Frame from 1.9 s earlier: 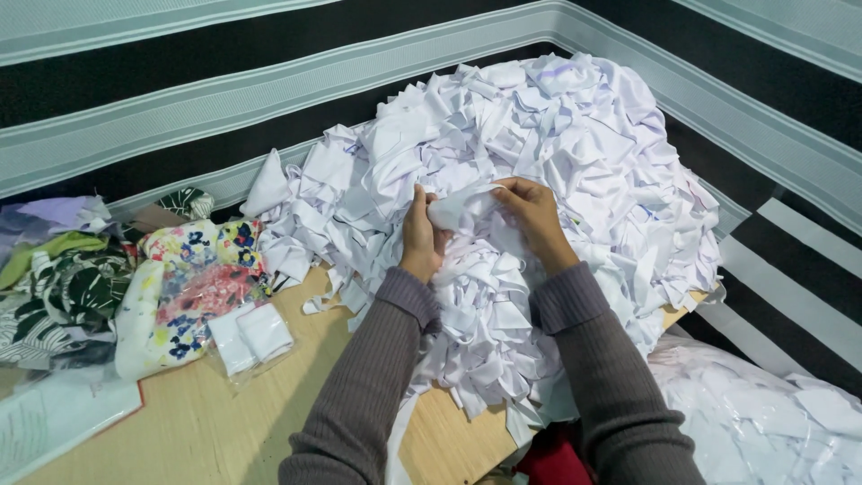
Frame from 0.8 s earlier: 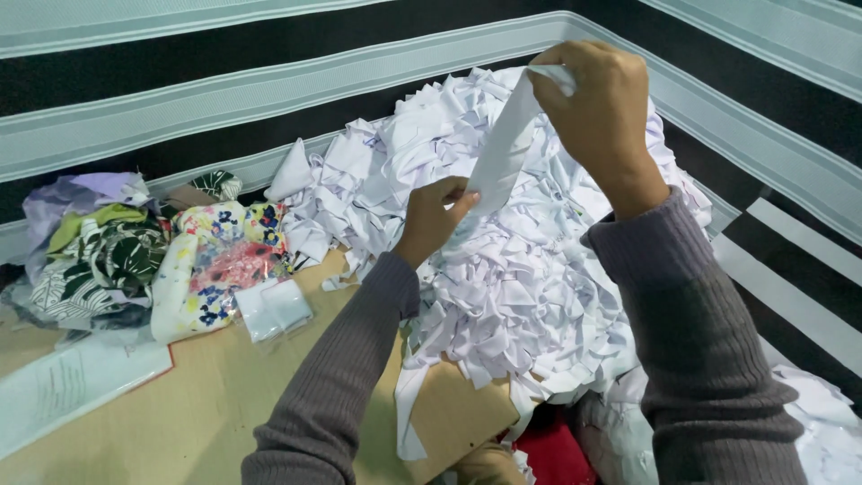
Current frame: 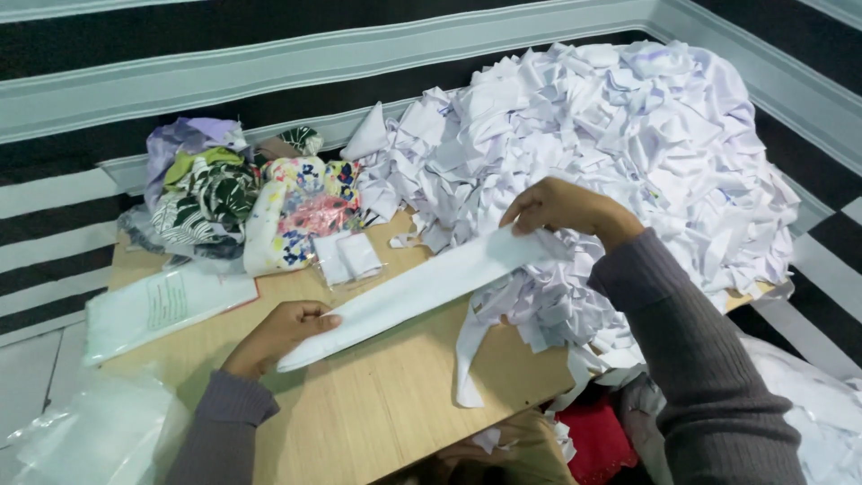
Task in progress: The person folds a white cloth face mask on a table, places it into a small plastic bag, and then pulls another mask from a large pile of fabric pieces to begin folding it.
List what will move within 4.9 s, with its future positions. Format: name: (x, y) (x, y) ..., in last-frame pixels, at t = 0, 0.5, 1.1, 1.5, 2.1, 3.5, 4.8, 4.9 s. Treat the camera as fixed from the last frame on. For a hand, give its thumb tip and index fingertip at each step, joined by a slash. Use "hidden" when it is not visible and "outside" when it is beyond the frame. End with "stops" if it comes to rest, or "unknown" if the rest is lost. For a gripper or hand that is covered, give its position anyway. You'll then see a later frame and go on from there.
narrow white cloth mask: (418, 290) (385, 331) (347, 346) (329, 357) (307, 371) (413, 333) (405, 329) (406, 329)
left hand: (339, 319)/(338, 325) (295, 352)/(286, 354) (289, 352)/(281, 334) (285, 345)/(277, 334) (248, 323)/(249, 336) (390, 286)/(403, 266) (361, 305)/(345, 285) (373, 306)/(367, 288)
right hand: (517, 231)/(506, 218) (489, 279)/(470, 274) (411, 308)/(396, 285) (342, 335)/(330, 313) (250, 355)/(249, 331) (447, 388)/(433, 364) (449, 374)/(440, 370) (447, 374)/(438, 368)

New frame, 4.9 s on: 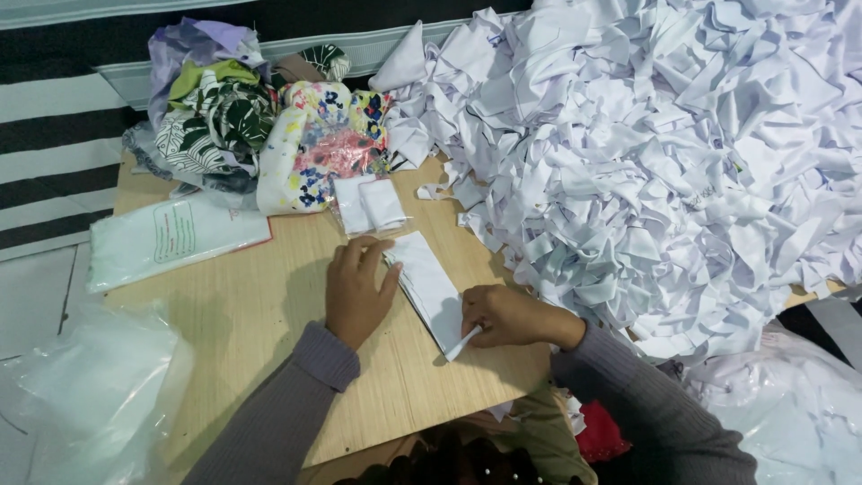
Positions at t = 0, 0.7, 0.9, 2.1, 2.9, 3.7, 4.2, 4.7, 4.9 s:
narrow white cloth mask: (430, 291) (424, 279) (424, 279) (420, 273) (416, 264) (411, 255) stops
left hand: (396, 263)/(389, 243) (441, 334)/(438, 325) (455, 350)/(438, 330) (426, 313)/(425, 305) (415, 290)/(415, 288) (403, 262)/(398, 265) (398, 255)/(390, 250) (406, 269)/(403, 259) (405, 261)/(401, 256)
right hand: (470, 343)/(460, 335) (456, 317)/(453, 301) (455, 325)/(449, 321) (451, 306)/(443, 291) (435, 299)/(433, 277) (422, 263)/(417, 251) (421, 256)/(423, 249) (422, 267)/(423, 249) (421, 254)/(423, 247)

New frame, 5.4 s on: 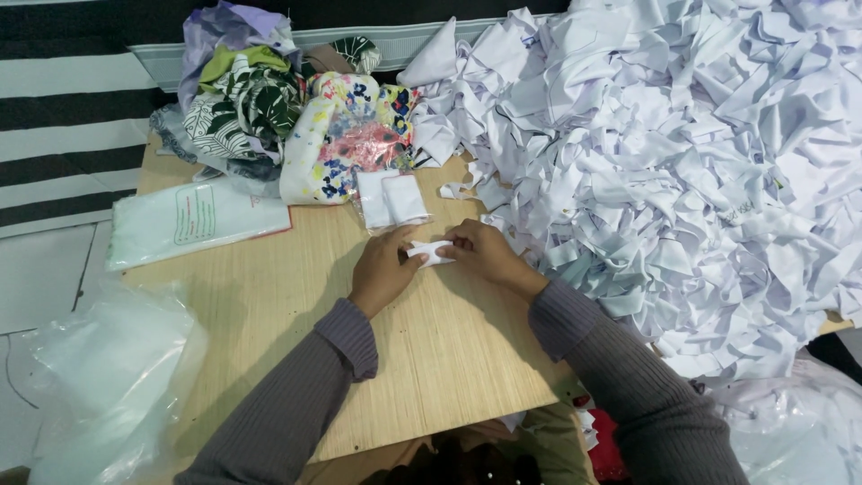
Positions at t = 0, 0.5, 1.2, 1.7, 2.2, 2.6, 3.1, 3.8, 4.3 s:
narrow white cloth mask: (431, 252) (438, 253) (470, 213) (481, 202) (468, 209) (464, 215) (461, 224) (459, 243) (437, 239)
small clear plastic bag of folded masks: (391, 193) (391, 193) (389, 190) (355, 248) (342, 256) (342, 257) (352, 254) (374, 260) (388, 259)
left hand: (425, 255)/(416, 235) (432, 256)/(432, 247) (430, 235)/(427, 215) (360, 279)/(350, 274) (432, 238)/(404, 245) (432, 222)/(411, 244) (427, 237)/(423, 249) (457, 252)/(450, 263) (474, 275)/(464, 279)
right hand: (441, 251)/(444, 241) (442, 259)/(441, 244) (472, 215)/(474, 203) (486, 204)/(493, 188) (471, 214)/(479, 200) (466, 217)/(472, 202) (465, 223)/(468, 210) (458, 253)/(458, 239) (455, 238)/(463, 226)

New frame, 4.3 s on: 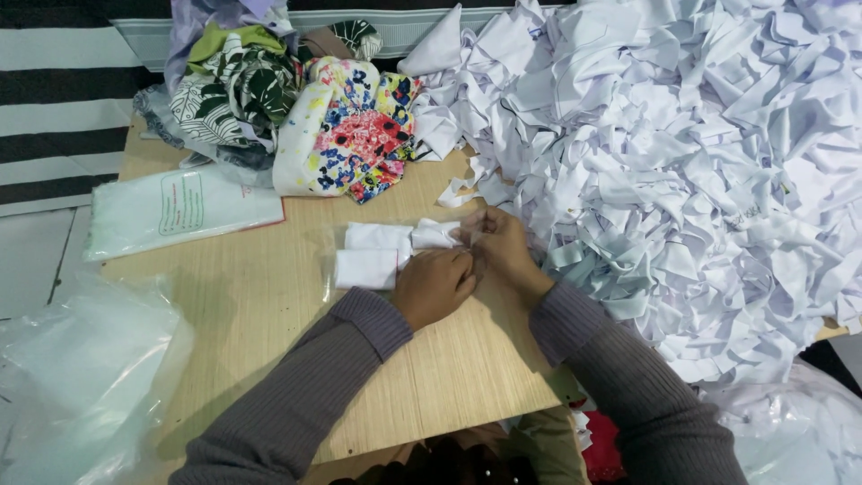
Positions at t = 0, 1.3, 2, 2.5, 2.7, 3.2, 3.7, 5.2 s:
narrow white cloth mask: (436, 234) (418, 212) stops
small clear plastic bag of folded masks: (387, 255) (371, 238) (366, 228) stops
wide white cloth mask: hidden hidden (593, 42) (593, 42) (593, 42) (593, 42) (594, 43) (390, 218)
left hand: (475, 273)/(464, 277) (415, 241)/(412, 208) (530, 162)/(524, 137) (659, 105)/(668, 97) (639, 104)/(619, 90) (640, 81)/(641, 78) (598, 50)/(591, 51) (306, 233)/(306, 216)
right hand: (455, 234)/(463, 222) (417, 257)/(418, 212) (552, 194)/(550, 154) (697, 99)/(693, 79) (657, 122)/(659, 100) (652, 120)/(652, 110) (653, 122)/(654, 109) (488, 188)/(478, 173)

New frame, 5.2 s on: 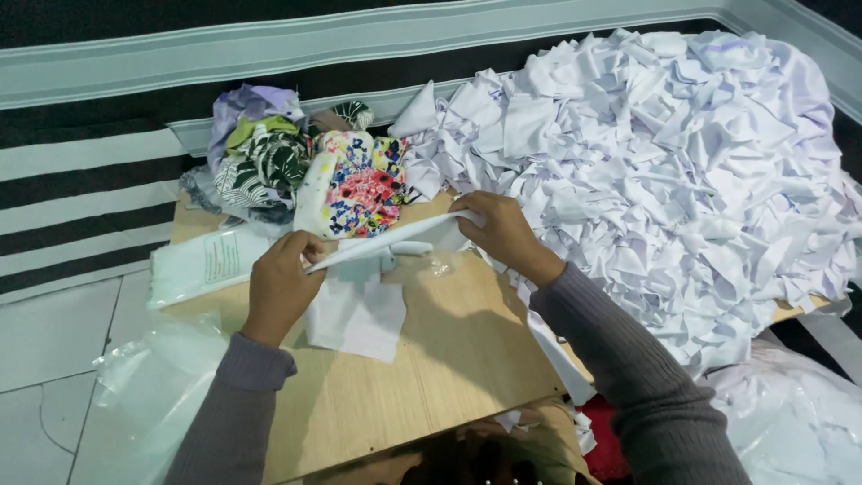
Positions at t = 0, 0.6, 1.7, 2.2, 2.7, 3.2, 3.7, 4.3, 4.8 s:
wide white cloth mask: (387, 251) (400, 285) (418, 243) (426, 256) (442, 258) (420, 295) (412, 321) (411, 327) (408, 329)
left hand: (321, 268)/(320, 253) (311, 312)/(335, 304) (401, 230)/(359, 201) (399, 220)/(396, 210) (435, 233)/(424, 218) (392, 219)/(400, 226) (338, 326)/(325, 307) (330, 326)/(322, 307) (342, 340)/(337, 333)
right hand: (461, 219)/(451, 208) (473, 234)/(469, 214) (442, 213)/(442, 187) (448, 203)/(447, 194) (443, 209)/(441, 202) (454, 335)/(449, 318) (459, 294)/(463, 274) (459, 279)/(461, 271) (438, 299)/(445, 293)

